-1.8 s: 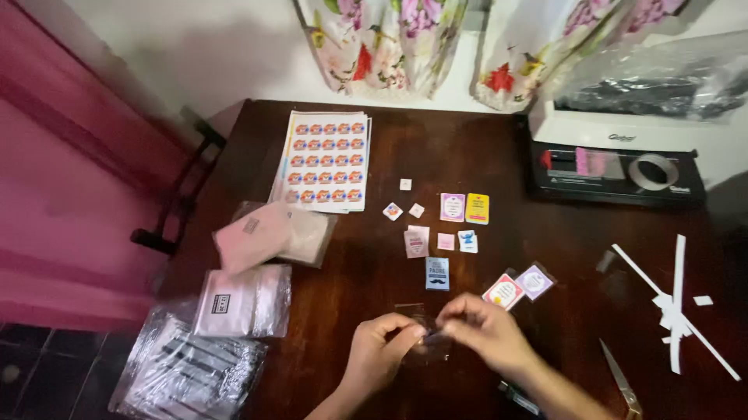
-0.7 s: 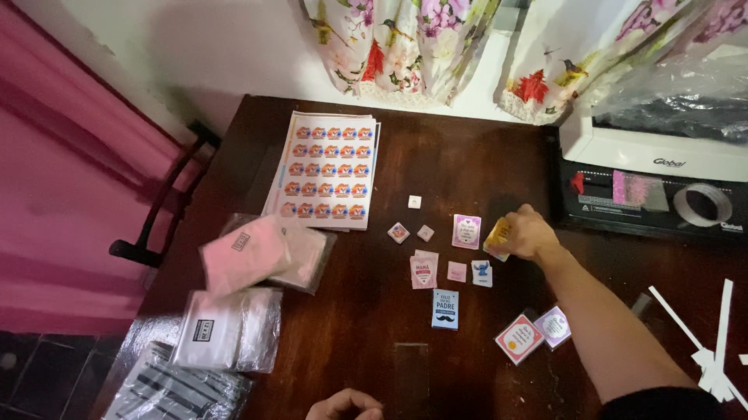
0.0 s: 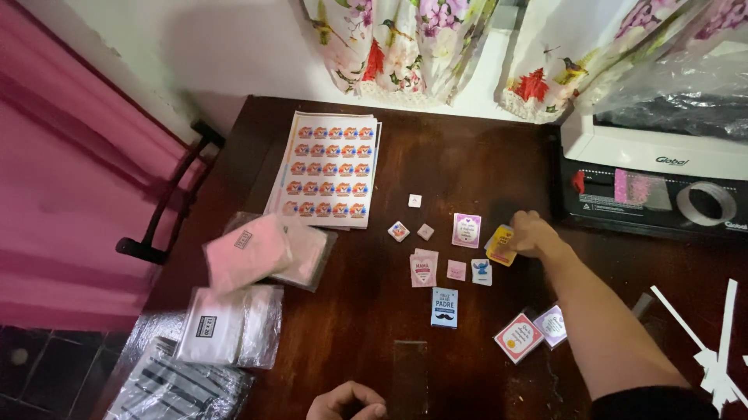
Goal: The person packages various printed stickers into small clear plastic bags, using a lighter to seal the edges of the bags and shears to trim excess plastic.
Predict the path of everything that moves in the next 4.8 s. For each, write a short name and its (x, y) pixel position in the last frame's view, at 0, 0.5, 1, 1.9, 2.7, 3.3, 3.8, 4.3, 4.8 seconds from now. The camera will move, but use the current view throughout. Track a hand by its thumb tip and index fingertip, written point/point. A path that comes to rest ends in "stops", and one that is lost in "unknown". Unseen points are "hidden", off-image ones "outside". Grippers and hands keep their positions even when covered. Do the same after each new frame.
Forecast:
yellow sticker stack: (501, 245) (519, 235) (530, 247) outside outside outside outside outside outside
left hand: (379, 404)/(374, 404) (372, 399)/(367, 398) (381, 404)/(377, 401) outside outside outside outside outside outside
right hand: (498, 255)/(514, 225) (521, 237)/(524, 229) (532, 253)/(548, 243) outside outside outside outside outside outside

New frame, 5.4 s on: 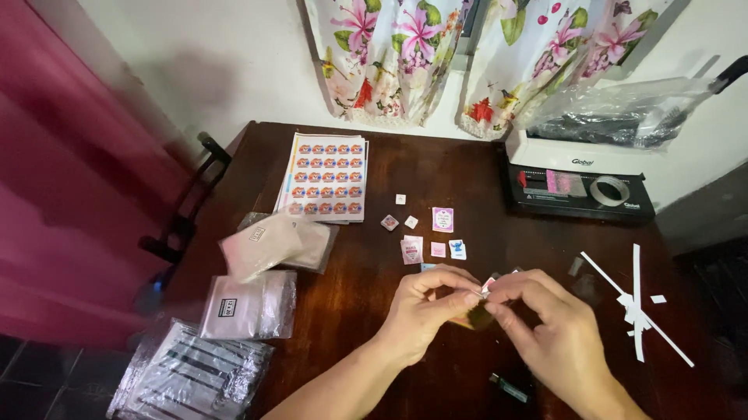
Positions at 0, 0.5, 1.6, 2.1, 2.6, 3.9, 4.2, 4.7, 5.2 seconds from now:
yellow sticker stack: (473, 312) (474, 300) hidden (517, 326) stops
small clear plastic bag: (473, 310) (475, 298) hidden (518, 325) stops
small clear plastic bag: (418, 332) (418, 332) (418, 332) (417, 322) (485, 339) (509, 317) (524, 330) (518, 329) (526, 332)
teal lighter: (510, 388) (510, 388) (510, 388) (510, 388) hidden (504, 369) (552, 322) (538, 313) (549, 308)
left hand: (469, 295)/(473, 290) (472, 275)/(478, 271) (406, 333)/(393, 299) (412, 321)/(406, 317) (470, 328)/(470, 334) (481, 337)/(489, 298) (486, 350)/(491, 284) (484, 349)/(483, 282) (492, 352)/(490, 286)
right hand: (490, 309)/(495, 296) (498, 287)/(504, 269) (479, 319)/(482, 304) (516, 383)/(523, 370) (481, 338)/(474, 342) (499, 382)/(500, 360) (544, 313)/(513, 334) (526, 299)/(502, 321) (525, 291)/(503, 310)

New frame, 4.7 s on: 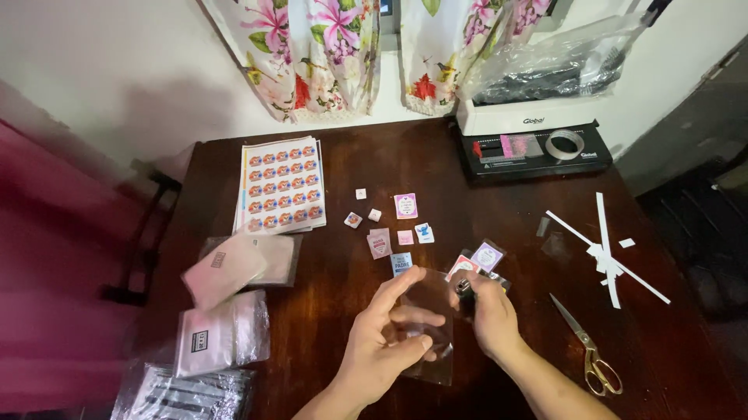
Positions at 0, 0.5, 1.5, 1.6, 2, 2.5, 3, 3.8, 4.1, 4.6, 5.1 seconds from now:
small clear plastic bag: (428, 327) (431, 329) (429, 322) (430, 322) (440, 339) (446, 335) (455, 328) (450, 338) (453, 343) (455, 342) (466, 349)
teal lighter: (465, 296) (465, 293) (466, 398) (467, 388) (482, 289) (507, 355) (514, 360) stops
gold-handled shears: (587, 342) (587, 342) (587, 342) (587, 342) (587, 342) (587, 342) (584, 347) (539, 361) (530, 355) stops
left hand: (427, 341)/(419, 270) (432, 344)/(425, 273) (431, 338)/(419, 266) (431, 343)/(422, 266) (436, 358)/(436, 277) (441, 354)/(454, 283) (444, 340)/(462, 286) (439, 339)/(470, 295) (441, 343)/(471, 301) (445, 344)/(473, 299) (455, 351)/(487, 310)
right hand: (475, 275)/(457, 302) (473, 267)/(455, 291) (463, 360)/(453, 379) (467, 346)/(452, 372) (502, 265)/(466, 283) (531, 363)/(532, 346) (582, 381)/(604, 379) outside/(583, 399) (569, 412)/(578, 393) (568, 410)/(583, 397) (564, 418)/(589, 401)

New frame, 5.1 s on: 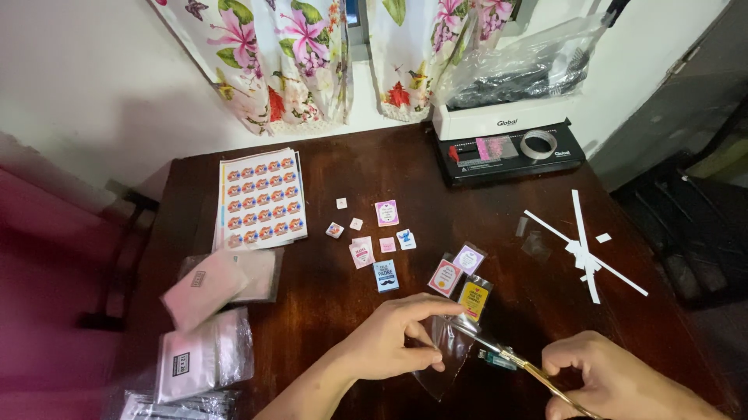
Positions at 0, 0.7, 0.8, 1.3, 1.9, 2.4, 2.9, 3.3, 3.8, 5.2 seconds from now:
purple and white sticker stack: (387, 212) (387, 212) (387, 212) (387, 212) (387, 212) (387, 212) (387, 212) (379, 215) (374, 210) (384, 325)
small clear plastic bag: (444, 354) (453, 356) (454, 355) (459, 337) (514, 289) (409, 317) hidden hidden hidden hidden
gold-handled shears: (514, 359) (518, 358) (519, 357) (548, 349) (584, 322) (568, 302) hidden hidden hidden (505, 317)
left hand: (435, 357)/(463, 313) (441, 359)/(470, 312) (444, 358)/(473, 312) (456, 334)/(482, 284) (516, 286)/(534, 243) (402, 318)/(399, 299) (328, 356)/(334, 361) (323, 376)/(324, 380) (335, 368)/(335, 372) (362, 353)/(362, 341)
right hand: (546, 417)/(570, 398) (547, 416)/(565, 402) (547, 417)/(562, 397) (574, 410)/(588, 400) (576, 360)/(590, 351) (571, 329)/(577, 328) (404, 245)/(399, 226) (385, 229)/(379, 195) (383, 210)/(383, 203) (388, 330)/(387, 313)

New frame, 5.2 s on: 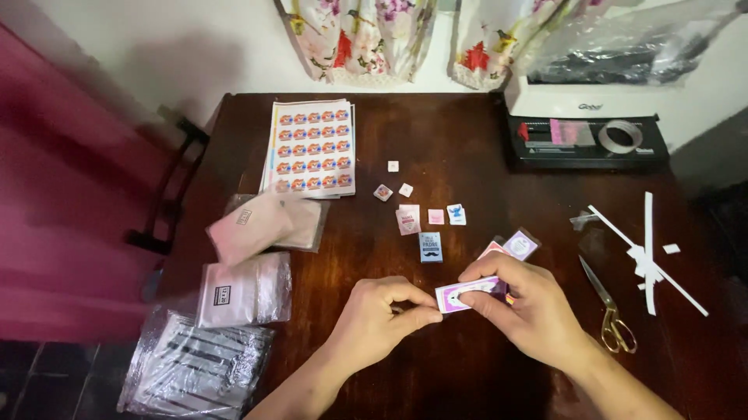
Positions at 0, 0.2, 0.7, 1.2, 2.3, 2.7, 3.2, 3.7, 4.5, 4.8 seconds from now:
purple and white sticker stack: (470, 294) (468, 305) (467, 311) (470, 299) (463, 306) (461, 306) (489, 288) (469, 305) (472, 299) (477, 297)
small clear plastic bag: hidden hidden (417, 344) (413, 339) (417, 334) (426, 335) (437, 315) (450, 324) (450, 318) (450, 317)
right hand: (465, 299)/(467, 282) (463, 310)/(465, 288) (463, 319)/(453, 299) (466, 302)/(467, 284) (464, 307)/(454, 289) (461, 304)/(451, 292) (491, 289)/(484, 271) (471, 305)/(461, 289) (475, 301)/(469, 281) (480, 300)/(474, 281)

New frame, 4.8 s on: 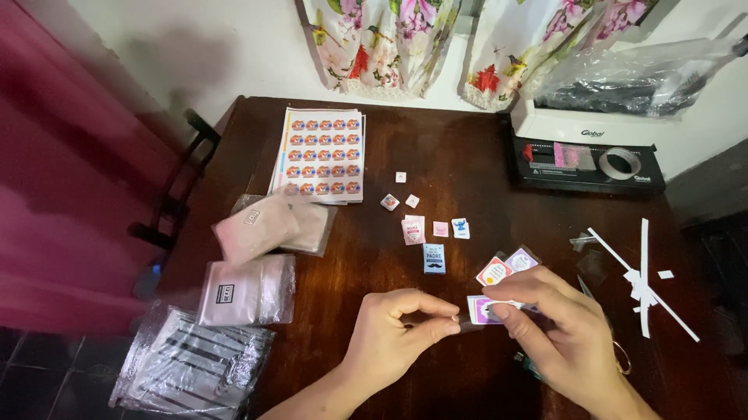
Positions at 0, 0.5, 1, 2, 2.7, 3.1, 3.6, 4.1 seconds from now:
purple and white sticker stack: (493, 309) (497, 309) (491, 311) (478, 318) (464, 299) (460, 310) stops
small clear plastic bag: (465, 327) (458, 328) (452, 331) (446, 352) (455, 317) (459, 312) (463, 312) (465, 307)
left hand: (453, 326)/(452, 312) (456, 334)/(454, 317) (456, 319)/(444, 311) (459, 331)/(457, 306) (464, 293)/(450, 258) (463, 288)/(450, 268) (467, 292)/(458, 270) (466, 322)/(462, 320)
right hand: (496, 312)/(492, 292) (501, 310)/(496, 290) (491, 309)/(482, 291) (473, 320)/(468, 291) (484, 293)/(482, 273) (476, 302)/(479, 288) (482, 300)/(489, 286) (491, 285)/(494, 275)

